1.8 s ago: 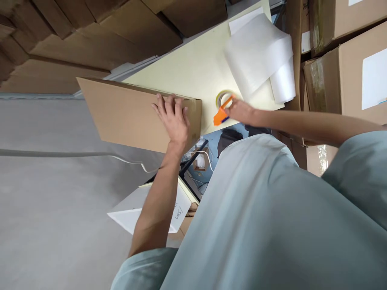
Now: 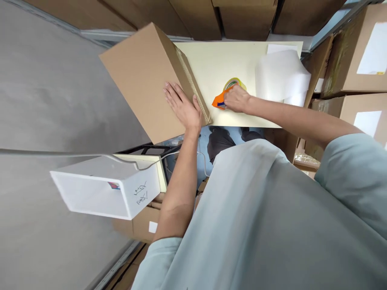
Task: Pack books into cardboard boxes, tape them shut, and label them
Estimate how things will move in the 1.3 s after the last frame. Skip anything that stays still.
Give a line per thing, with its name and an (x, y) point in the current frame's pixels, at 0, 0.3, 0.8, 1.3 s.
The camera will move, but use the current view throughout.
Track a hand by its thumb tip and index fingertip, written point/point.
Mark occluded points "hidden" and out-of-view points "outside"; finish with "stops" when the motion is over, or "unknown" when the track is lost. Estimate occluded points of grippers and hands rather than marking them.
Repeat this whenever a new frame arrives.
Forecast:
brown cardboard box: (154, 82) (156, 92) (117, 92) (110, 89)
orange tape dispenser: (227, 94) (221, 102) outside hidden
left hand: (194, 94)/(177, 86) (195, 96)/(176, 82) outside outside
right hand: (222, 102)/(228, 104) (215, 103)/(214, 107) outside unknown

